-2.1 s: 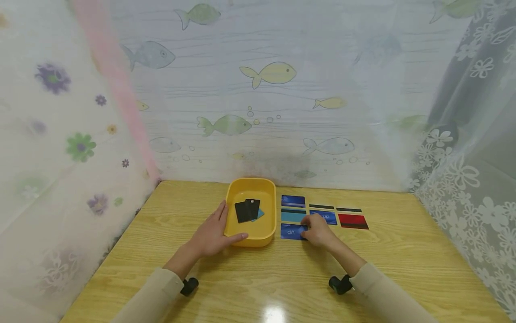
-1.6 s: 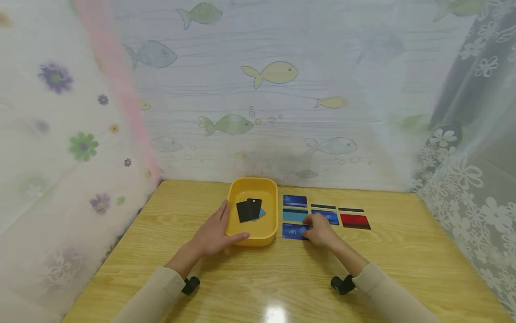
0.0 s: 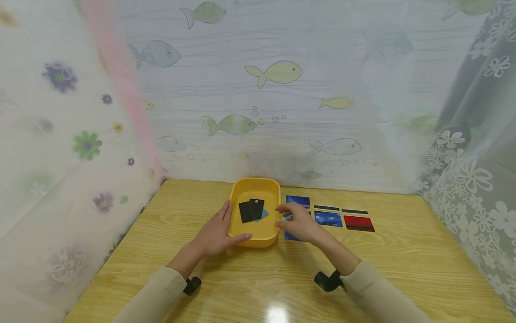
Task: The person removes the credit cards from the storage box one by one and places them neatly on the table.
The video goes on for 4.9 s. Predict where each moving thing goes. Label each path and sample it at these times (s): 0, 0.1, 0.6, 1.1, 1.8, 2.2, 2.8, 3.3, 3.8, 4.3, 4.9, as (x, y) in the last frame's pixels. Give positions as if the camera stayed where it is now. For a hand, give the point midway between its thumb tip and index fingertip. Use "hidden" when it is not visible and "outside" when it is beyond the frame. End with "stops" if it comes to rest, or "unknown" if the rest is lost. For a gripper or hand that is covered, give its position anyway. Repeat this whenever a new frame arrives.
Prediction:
plain black card: (248, 212) (248, 212) (248, 212) (248, 212) (247, 211) (247, 208) (248, 205) (249, 201) (250, 198) (250, 197) (253, 201)
right hand: (273, 216) (271, 216) (257, 215) (245, 209) (245, 209) (247, 211) (248, 207) (250, 198) (250, 195) (252, 193) (255, 195)

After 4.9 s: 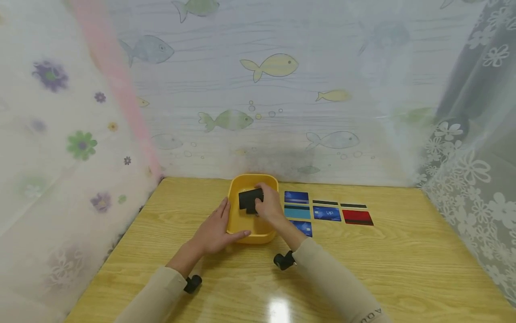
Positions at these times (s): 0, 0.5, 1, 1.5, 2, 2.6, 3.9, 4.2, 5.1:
plain black card: (251, 198) (255, 203) (259, 208) (264, 212) (269, 217) (279, 218) (320, 224) (326, 228) (331, 232)
right hand: (253, 192) (257, 196) (260, 202) (266, 206) (272, 211) (283, 213) (324, 219) (329, 222) (334, 228)

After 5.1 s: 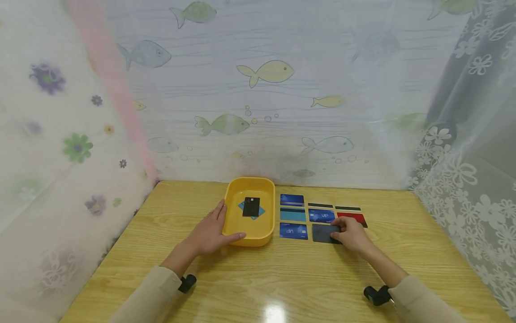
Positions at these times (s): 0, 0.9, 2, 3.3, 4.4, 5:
right hand: (329, 230) (326, 230) (327, 231) (287, 211) (250, 210) (246, 205)

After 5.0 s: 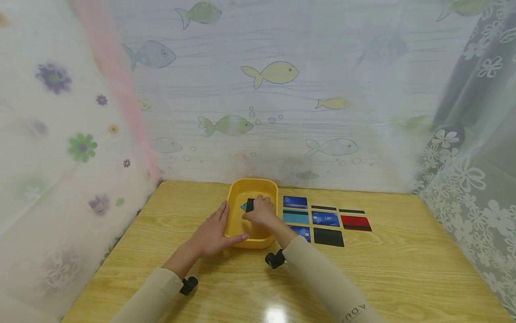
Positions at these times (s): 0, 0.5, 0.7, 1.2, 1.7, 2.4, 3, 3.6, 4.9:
black card with chip: (253, 207) (252, 207) (249, 206) (247, 202) (247, 201) (247, 199) (248, 198) (255, 202) (282, 208)
right hand: (249, 206) (249, 210) (250, 211) (251, 206) (253, 202) (251, 195) (253, 193) (260, 197) (288, 203)

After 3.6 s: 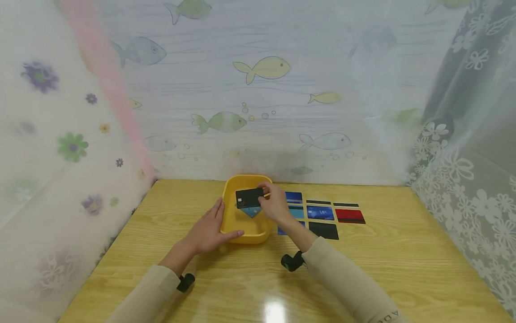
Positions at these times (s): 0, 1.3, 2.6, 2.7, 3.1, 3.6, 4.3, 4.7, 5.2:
black card with chip: (250, 198) (277, 204) (315, 212) (319, 214) (335, 220) (350, 227) (355, 232) stops
right hand: (255, 193) (283, 198) (320, 208) (325, 209) (341, 214) (356, 221) (359, 227) stops

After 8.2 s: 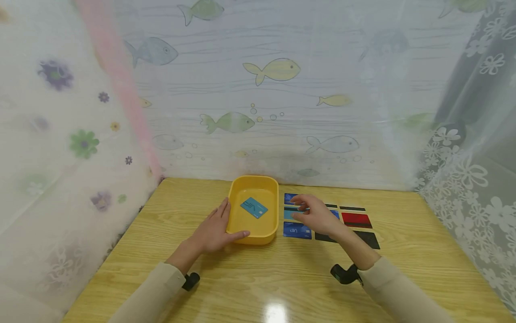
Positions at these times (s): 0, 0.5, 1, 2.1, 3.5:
right hand: (289, 208) (265, 209) (250, 207) (253, 212) (255, 200)

